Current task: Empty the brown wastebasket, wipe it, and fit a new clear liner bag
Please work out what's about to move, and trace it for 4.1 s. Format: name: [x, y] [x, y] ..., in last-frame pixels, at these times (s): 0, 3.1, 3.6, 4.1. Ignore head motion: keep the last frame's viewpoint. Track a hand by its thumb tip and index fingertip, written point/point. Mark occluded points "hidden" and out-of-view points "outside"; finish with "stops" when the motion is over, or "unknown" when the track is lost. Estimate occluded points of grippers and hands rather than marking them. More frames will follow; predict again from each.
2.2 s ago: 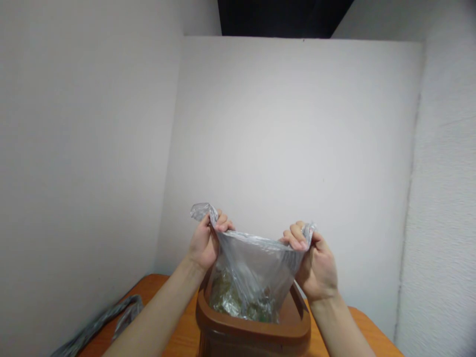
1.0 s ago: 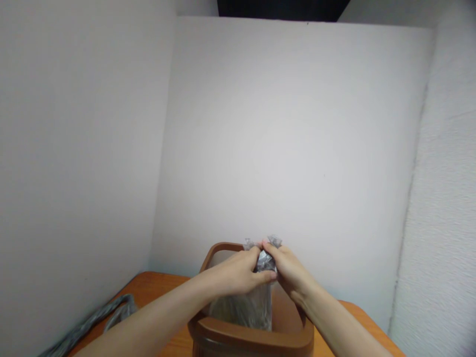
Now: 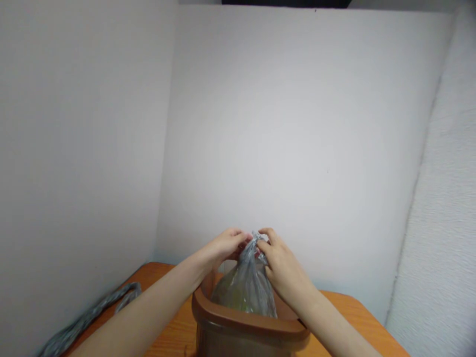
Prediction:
brown wastebasket: [251, 321] [243, 324] [245, 327] [245, 305]
filled plastic trash bag: [247, 286] [376, 313] [362, 321] [371, 332]
left hand: [257, 234]/[254, 244] [215, 252]/[218, 249] [219, 268]/[218, 282] [210, 276]/[213, 281]
right hand: [270, 259]/[252, 248] [390, 253]/[384, 260] [363, 301]/[364, 298] outside

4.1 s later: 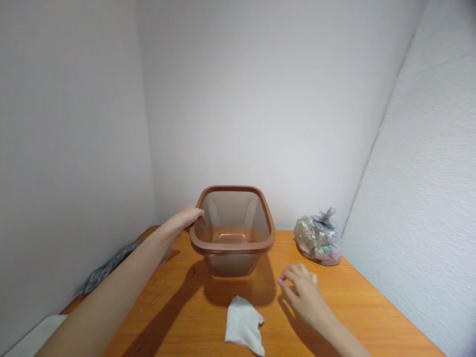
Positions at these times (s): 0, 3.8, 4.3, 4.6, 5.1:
brown wastebasket: [232, 232] [241, 274] [243, 272] [247, 272] [250, 284]
white wiping cloth: [244, 324] hidden [225, 286] [229, 297] [235, 313]
left hand: [205, 218]/[208, 222] [209, 296]/[214, 275] [209, 298]/[212, 269] [206, 277]/[207, 248] [223, 260]/[237, 248]

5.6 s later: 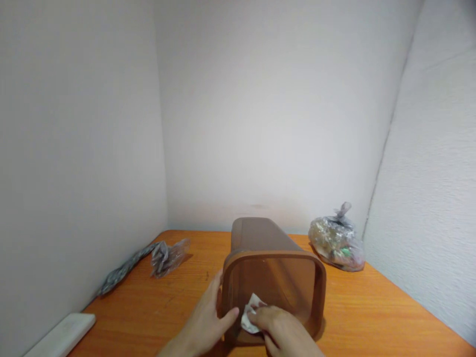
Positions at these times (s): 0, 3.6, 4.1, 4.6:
brown wastebasket: [269, 280] [280, 276] [283, 276] [285, 277]
white wiping cloth: [252, 313] [253, 306] [256, 267] [277, 294]
left hand: [232, 310]/[229, 270] [247, 259]/[255, 248] [239, 271]/[257, 241] [246, 270]/[256, 239]
right hand: [264, 334]/[245, 323] [261, 324]/[247, 314] [249, 294]/[249, 279] [276, 315]/[269, 301]

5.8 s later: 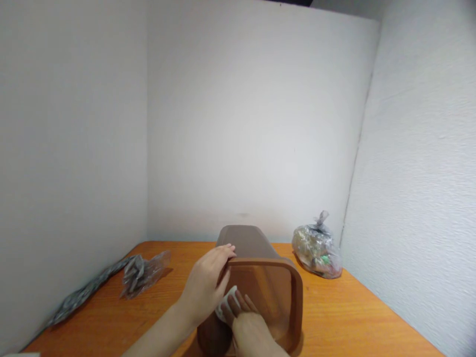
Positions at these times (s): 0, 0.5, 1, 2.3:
white wiping cloth: [228, 305] [251, 275] [296, 285] [289, 303]
left hand: [227, 266]/[238, 258] [233, 267]/[241, 259] [242, 263]/[248, 254] [237, 263]/[240, 253]
right hand: [224, 329]/[220, 305] [226, 298]/[227, 283] [303, 320]/[290, 287] [292, 297]/[292, 300]

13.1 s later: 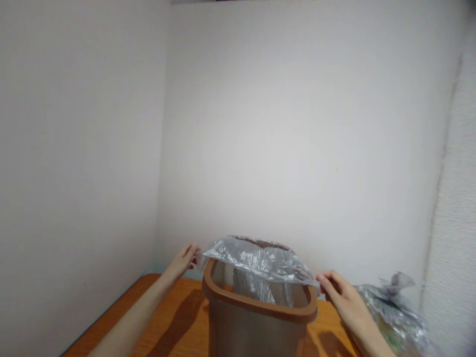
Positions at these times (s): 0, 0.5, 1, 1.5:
new clear liner bag: [259, 266] [259, 265] [258, 270] [258, 290]
left hand: [202, 243]/[203, 253] [212, 256]/[209, 262] [201, 280]/[206, 285] [202, 327]/[206, 329]
right hand: [315, 280]/[318, 289] [314, 286]/[310, 289] [326, 299]/[321, 291] unknown

